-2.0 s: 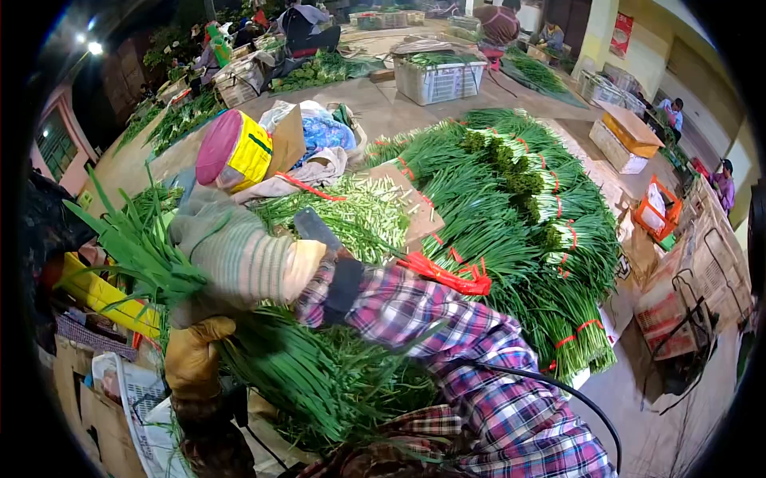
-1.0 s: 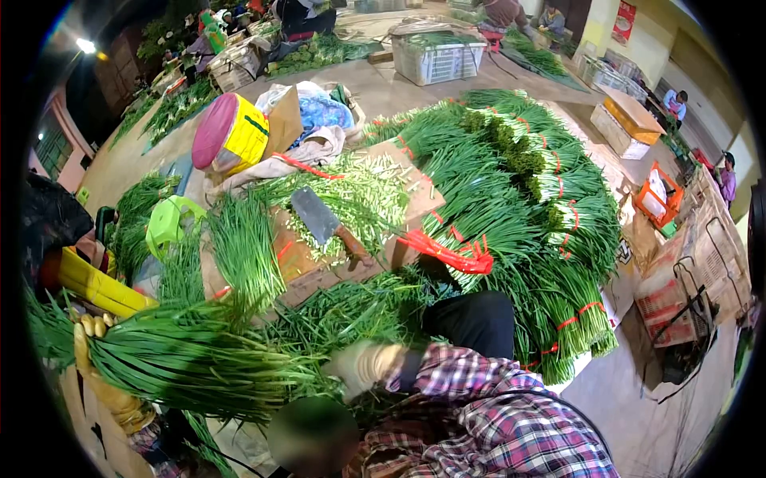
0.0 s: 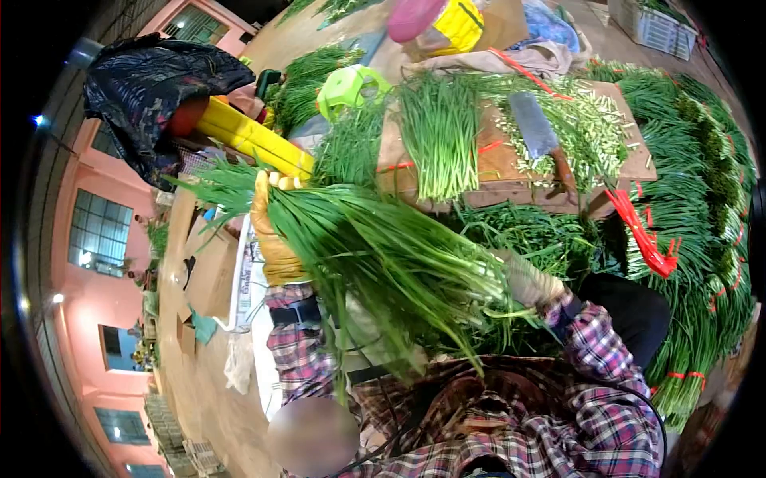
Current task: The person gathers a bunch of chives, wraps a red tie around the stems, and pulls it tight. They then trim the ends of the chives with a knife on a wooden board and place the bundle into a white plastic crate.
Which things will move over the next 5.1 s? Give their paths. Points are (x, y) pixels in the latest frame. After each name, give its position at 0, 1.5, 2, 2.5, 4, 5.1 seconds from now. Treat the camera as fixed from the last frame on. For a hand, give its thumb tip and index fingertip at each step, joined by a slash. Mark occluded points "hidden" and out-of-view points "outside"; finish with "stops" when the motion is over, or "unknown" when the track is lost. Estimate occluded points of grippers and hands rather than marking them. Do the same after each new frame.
bunch of green chives: (353, 239) (353, 241) (331, 236) (351, 230) (354, 305) (356, 327)
left hand: (259, 174)/(272, 176) (277, 231)/(261, 205) (244, 211)/(239, 185) (261, 207)/(260, 186) (320, 333)/(325, 325) (315, 335)/(326, 328)
right hand: (479, 281)/(461, 272) (451, 278)/(440, 249) (466, 269)/(457, 264) (437, 248)/(432, 227) (430, 303)/(430, 257) (402, 318)/(386, 304)

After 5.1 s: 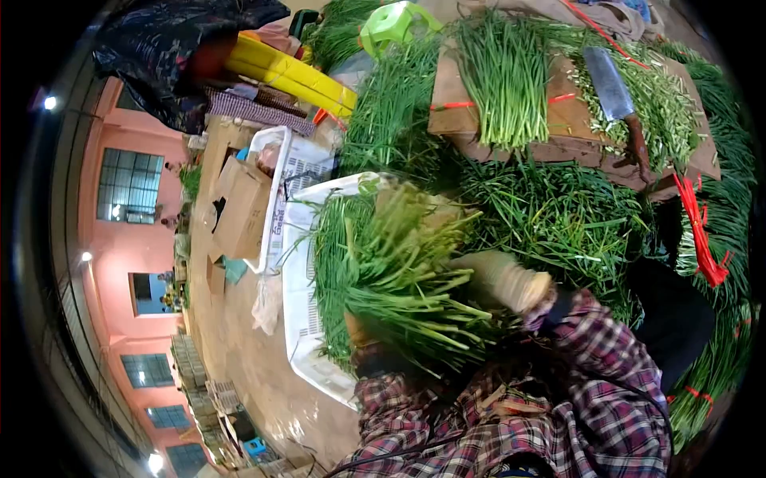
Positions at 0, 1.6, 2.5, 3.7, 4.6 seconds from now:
bunch of green chives: (401, 281) (358, 229) (318, 185) (316, 96) (318, 87)
left hand: (355, 287)/(369, 280) (241, 210)/(251, 208) (160, 140)/(173, 124) outside (190, 6)/outside
right hand: (459, 279)/(443, 262) (473, 218)/(448, 184) (541, 311)/(531, 298) (470, 258)/(464, 217) (558, 265)/(546, 230)

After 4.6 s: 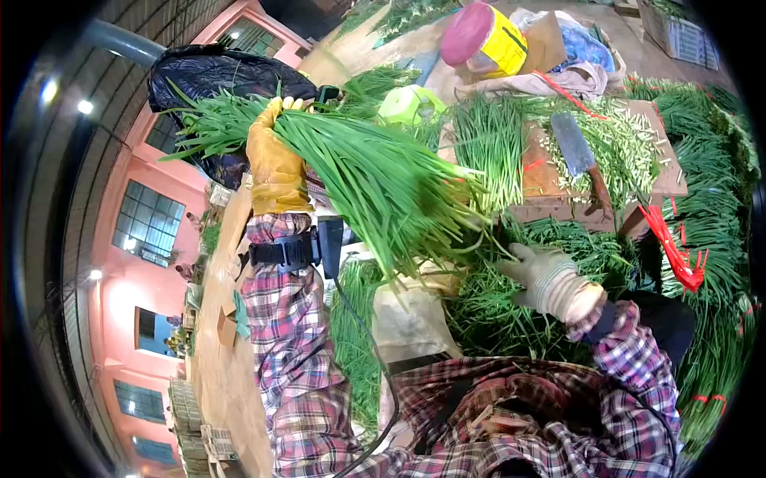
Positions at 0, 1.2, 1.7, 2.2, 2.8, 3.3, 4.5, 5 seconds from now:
bunch of green chives: (349, 167) (364, 140) (344, 154) (368, 151) (369, 134) (367, 132) (379, 160) (383, 159)
left hand: (274, 98)/(284, 92) (271, 82)/(281, 77) (258, 83)/(269, 82) (286, 82)/(299, 76) (288, 76)/(295, 65) (279, 82)/(289, 73) (312, 93)/(317, 92) (333, 102)/(338, 98)
right hand: (515, 285)/(503, 260) (510, 298)/(507, 270) (505, 234)/(501, 228) (464, 194)/(456, 176) (441, 218)/(454, 175) (473, 250)/(474, 225) (480, 182)/(478, 186) (445, 215)/(436, 183)

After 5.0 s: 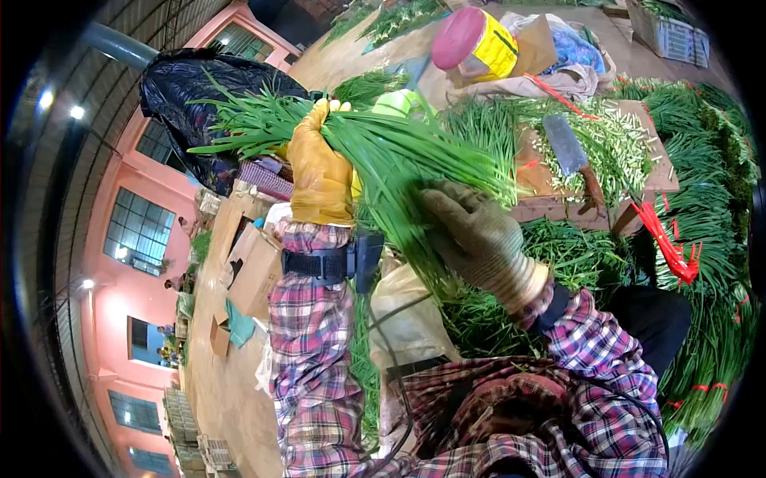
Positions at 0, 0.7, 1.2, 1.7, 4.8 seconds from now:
bunch of green chives: (383, 161) (390, 157) (375, 169) (363, 159) (343, 186)
left hand: (333, 103)/(338, 99) (328, 99)/(339, 97) (307, 117)/(310, 104) (302, 119)/(303, 106) (269, 143)/(278, 134)
right hand: (448, 216)/(439, 184) (458, 218)/(464, 194) (505, 237)/(503, 238) (453, 222)/(453, 175) (491, 256)/(487, 247)

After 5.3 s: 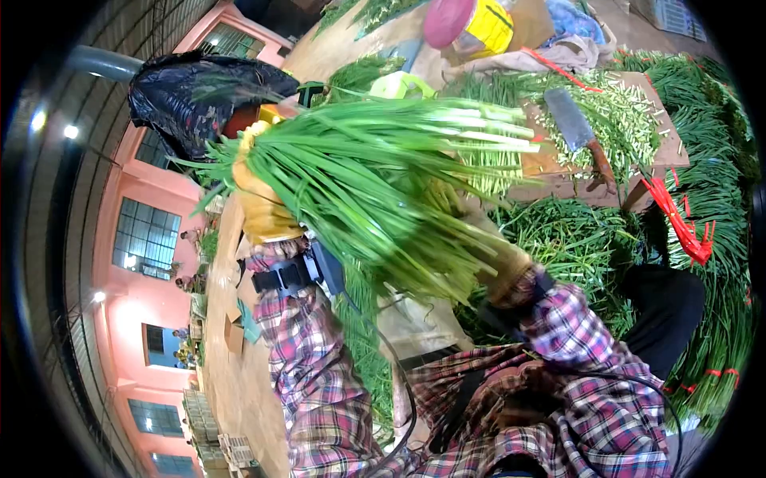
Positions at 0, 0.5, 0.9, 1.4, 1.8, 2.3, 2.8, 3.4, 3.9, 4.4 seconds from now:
bunch of green chives: (347, 177) (343, 173) (348, 173) (347, 163) (341, 160) (341, 164) (354, 154) (348, 169) (349, 166) (355, 161)
left hand: (245, 140)/(261, 127) (247, 145)/(257, 128) (258, 130)/(276, 118) (265, 125)/(278, 117) (261, 114)/(275, 109) (256, 124)/(262, 109) (275, 110)/(283, 101) (266, 126)/(274, 119) (270, 124)/(280, 118) (310, 113)/(314, 110)
right hand: (443, 216)/(430, 205) (440, 252)/(421, 231) (459, 246)/(444, 230) (464, 280)/(455, 275) (426, 240)/(395, 213) (511, 286)/(508, 280) (422, 257)/(422, 241) (495, 294)/(504, 286) (482, 309)/(482, 298) (374, 204)/(364, 127)

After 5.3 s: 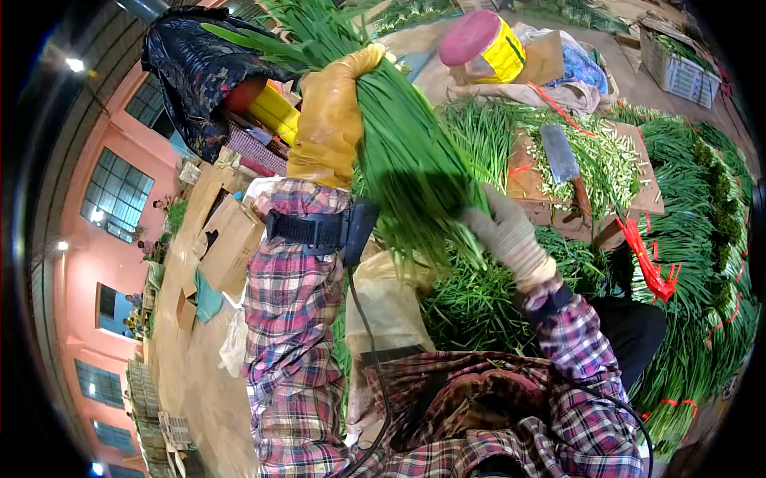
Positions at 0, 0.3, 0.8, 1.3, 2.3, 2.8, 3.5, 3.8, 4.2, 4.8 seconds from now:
bunch of green chives: (393, 125) (395, 128) (388, 131) (386, 129) (397, 148) (384, 148) (377, 165) (375, 164) (377, 177) (379, 185)
left hand: (374, 53)/(382, 58) (368, 53)/(376, 60) (345, 61)/(349, 63) (331, 58)/(343, 65) (339, 83)/(348, 80) (325, 92)/(340, 81) (309, 104)/(317, 101) (299, 107)/(309, 103) (299, 117)/(307, 115) (296, 117)/(303, 118)
right hand: (460, 203)/(478, 170) (479, 214)/(478, 198) (522, 240)/(521, 236) (582, 186)/(570, 188) (480, 260)/(484, 253) (527, 210)/(522, 194) (495, 280)/(491, 276) (531, 211)/(527, 200) (517, 254)/(515, 243) (482, 280)/(481, 274)

